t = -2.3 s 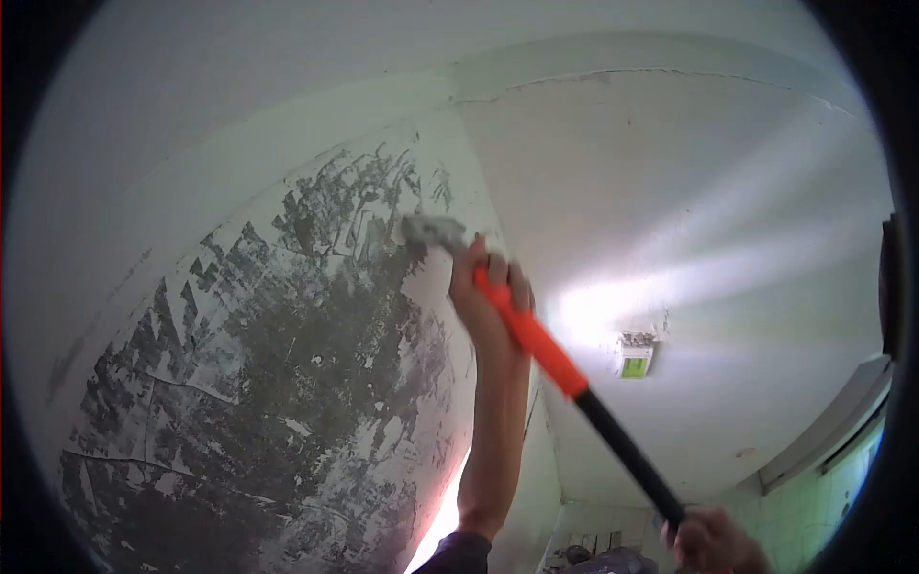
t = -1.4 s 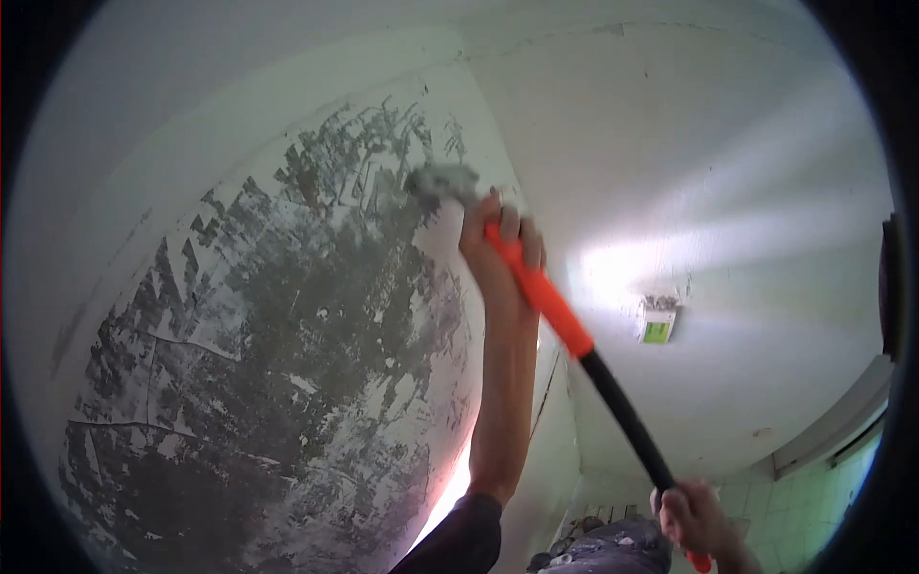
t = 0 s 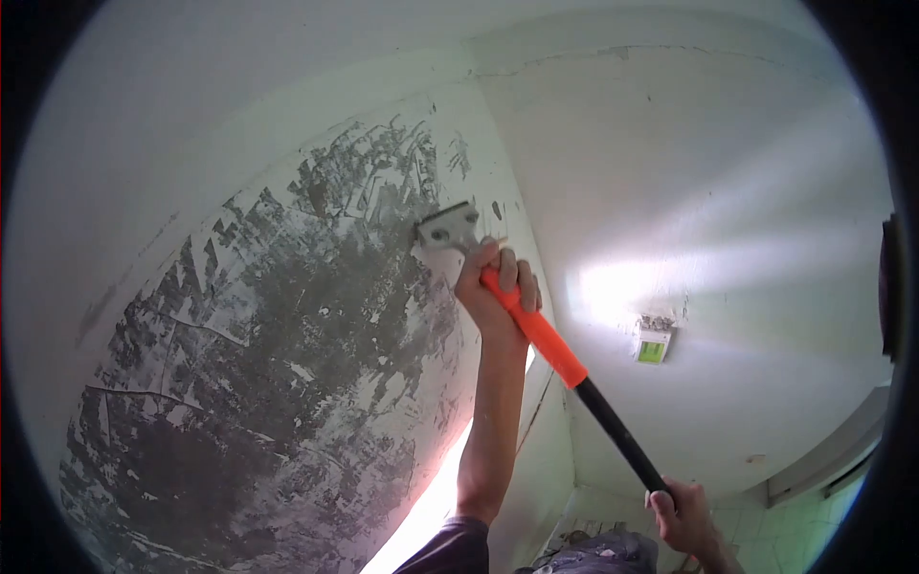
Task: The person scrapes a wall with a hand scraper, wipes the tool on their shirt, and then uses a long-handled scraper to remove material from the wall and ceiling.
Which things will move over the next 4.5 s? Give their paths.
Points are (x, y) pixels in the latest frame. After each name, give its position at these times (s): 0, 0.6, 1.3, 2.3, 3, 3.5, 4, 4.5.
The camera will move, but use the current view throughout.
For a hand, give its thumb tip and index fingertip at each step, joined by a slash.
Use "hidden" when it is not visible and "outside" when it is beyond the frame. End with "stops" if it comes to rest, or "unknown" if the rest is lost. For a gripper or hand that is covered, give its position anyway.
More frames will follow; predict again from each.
long orange and black scraper: (566, 367) (553, 418) (588, 389) (579, 406) (578, 373) (590, 407) (551, 478) (527, 520)
left hand: (488, 246)/(493, 268) (500, 319)/(499, 341) (523, 315)/(519, 337) (537, 350)/(531, 367) (530, 303)/(525, 325) (543, 356)/(538, 373) (513, 420)/(508, 438) (489, 449)/(489, 467)
right hand: (655, 494)/(656, 504) (623, 518)/(621, 513) (683, 470)/(691, 474) (648, 465)/(663, 472) (642, 447)/(654, 456) (666, 460)/(676, 470) (622, 535)/(624, 548) outside

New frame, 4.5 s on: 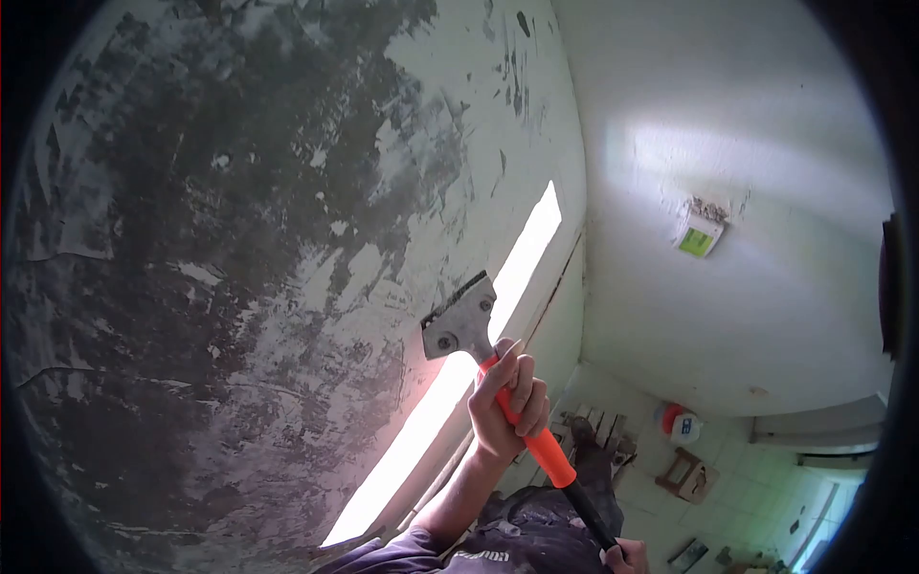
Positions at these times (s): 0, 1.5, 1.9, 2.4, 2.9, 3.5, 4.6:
long orange and black scraper: (546, 451) (543, 460) (554, 435) (562, 423) (560, 428) (565, 412) (575, 407)
left hand: (506, 355)/(505, 383) (514, 354)/(504, 387) (531, 318)/(519, 347) (540, 301)/(526, 330) (537, 312)/(523, 342) (543, 288)/(530, 316) (547, 292)/(536, 316)
right hand: (614, 547)/(609, 558) (594, 560)/outside (595, 545)/(592, 565) (601, 532)/(599, 553) (607, 534)/(609, 555) (602, 529)/(601, 553) (627, 519)/(627, 540)

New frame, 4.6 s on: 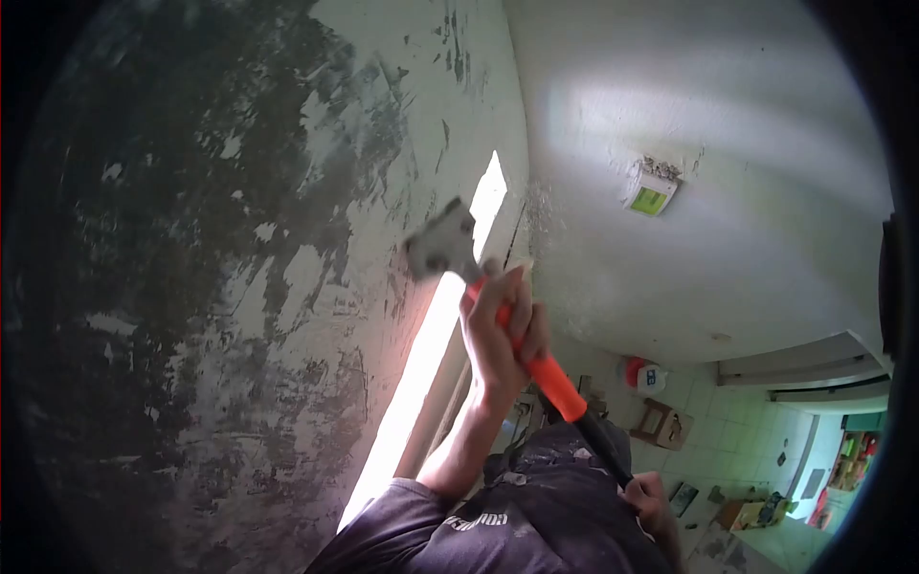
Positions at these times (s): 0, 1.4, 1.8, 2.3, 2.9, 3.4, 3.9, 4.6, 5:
long orange and black scraper: (554, 385) (549, 323) (559, 343) (565, 365) (597, 356) (561, 333) (555, 346) (552, 349) (554, 315)
left hand: (511, 271)/(503, 298) (493, 201)/(492, 243) (507, 216)/(504, 252) (512, 265)/(505, 299) (567, 274)/(570, 281) (522, 258)/(526, 271) (524, 262)/(521, 289) (520, 255)/(524, 279) (524, 207)/(525, 238)
right hand: (625, 484)/(628, 503) (608, 419)/(612, 437) (623, 441)/(632, 461) (639, 435)/(649, 444) (669, 443)/(654, 469) (637, 391)/(639, 398) (629, 413)/(627, 416) (617, 425)/(620, 438) (619, 428)/(620, 442)

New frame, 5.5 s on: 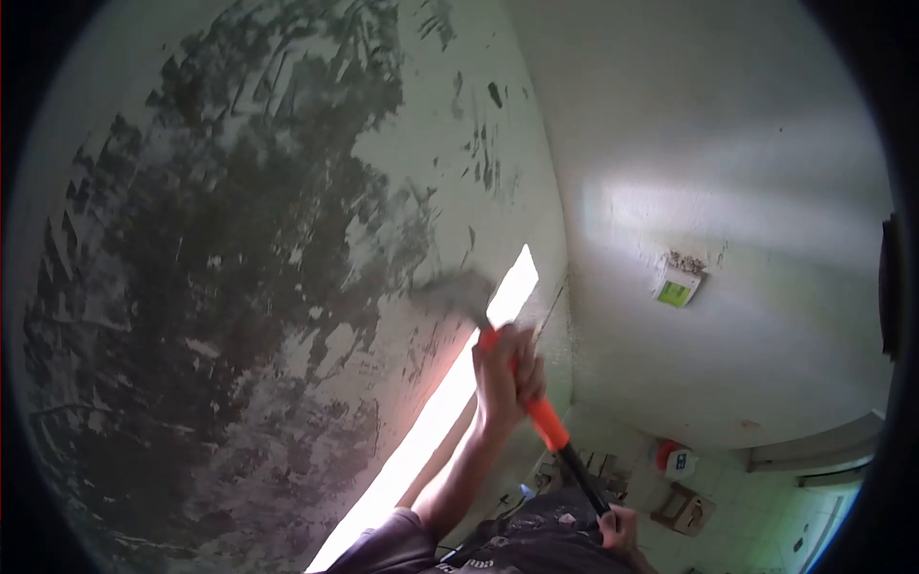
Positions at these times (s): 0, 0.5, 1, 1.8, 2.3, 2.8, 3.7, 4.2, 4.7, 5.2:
long orange and black scraper: (547, 423) (548, 428) (565, 382) (570, 393) (560, 430) (572, 424) (552, 438) (556, 442) (538, 458) (557, 425)
left hand: (520, 332)/(513, 360) (524, 336)/(516, 363) (542, 277)/(535, 305) (547, 293)/(544, 316) (537, 324)/(541, 343) (546, 328)/(542, 350) (534, 334)/(528, 357) (539, 345)/(537, 362) (525, 364)/(517, 385) (553, 311)/(542, 331)
right hand: (603, 510)/(604, 520) (610, 521)/(612, 536) (615, 507)/(615, 529) (620, 508)/(616, 525) (612, 528)/(608, 549) (621, 534)/(619, 550) (597, 537)/(597, 558) (602, 548)/(601, 563) (581, 558)/outside (587, 529)/(573, 557)

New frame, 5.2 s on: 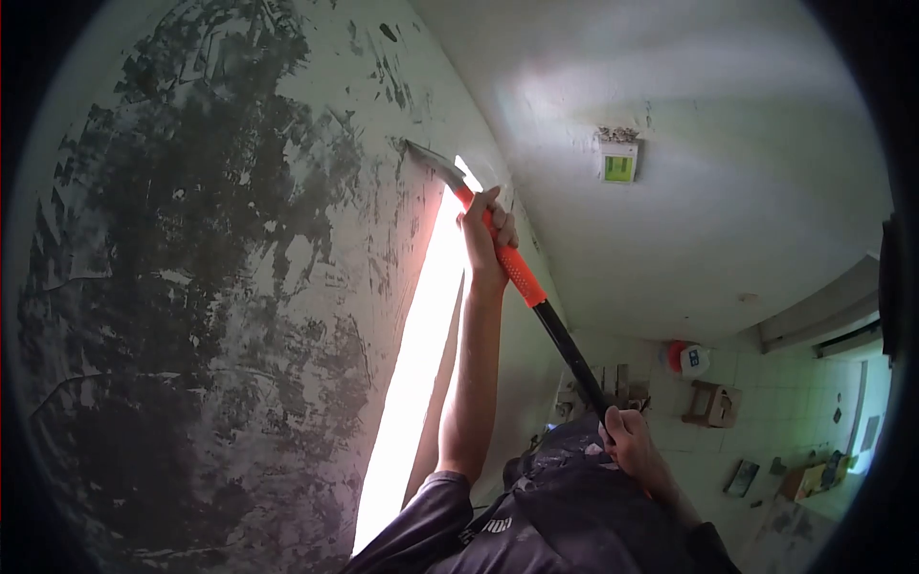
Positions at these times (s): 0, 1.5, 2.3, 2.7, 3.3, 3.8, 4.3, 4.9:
long orange and black scraper: (537, 298) (542, 261) (545, 269) (544, 253) (554, 253) (547, 280) (548, 274) (553, 229)
left hand: (493, 192)/(490, 213) (494, 157)/(492, 174) (494, 165)/(498, 170) (501, 149)/(498, 165) (500, 152)/(501, 167) (496, 172)/(496, 187) (497, 165)/(503, 176) (503, 125)/(496, 136)
right hand: (612, 407)/(612, 445) (632, 377)/(633, 419) (634, 391)/(630, 433) (611, 400)/(608, 424) (632, 390)/(634, 415) (629, 418)/(630, 453) (630, 419)/(631, 443) (627, 357)/(626, 402)

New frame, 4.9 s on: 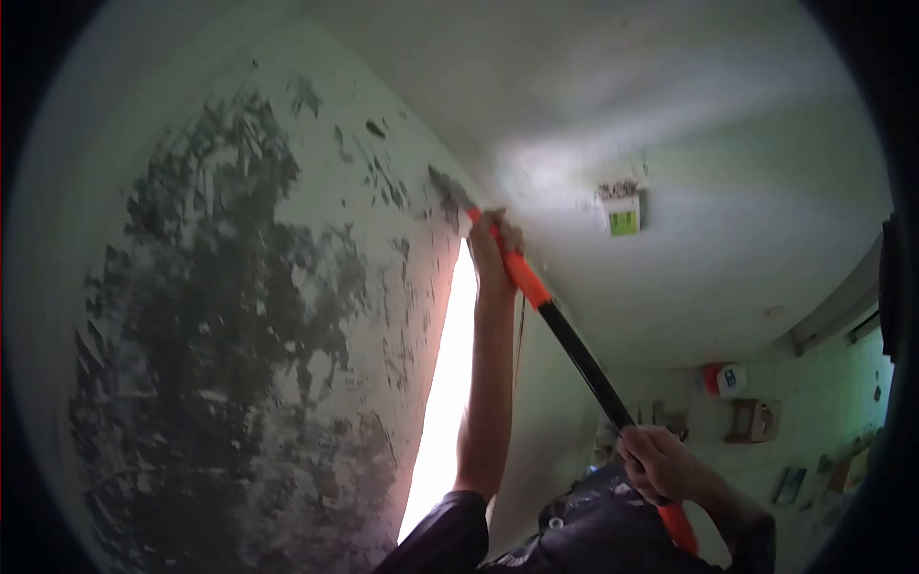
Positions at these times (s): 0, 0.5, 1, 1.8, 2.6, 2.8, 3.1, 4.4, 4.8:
long orange and black scraper: (553, 316) (564, 322) (571, 311) (559, 288) (546, 292) (539, 264) (536, 245) (521, 138) (457, 93)
left hand: (499, 210)/(493, 222) (510, 226)/(512, 235) (509, 209)/(506, 217) (489, 184)/(494, 188) (472, 180)/(469, 190) (461, 149)/(462, 155) (452, 141)/(454, 142) (380, 50)/(379, 57) (307, 47)/(312, 49)
right hand: (630, 430)/(633, 469) (639, 439)/(643, 468) (650, 406)/(654, 441) (634, 403)/(645, 431) (657, 435)/(666, 442) (651, 444)/(661, 436) (664, 414)/(675, 442) (703, 259)/(699, 352) (857, 272)/(801, 367)

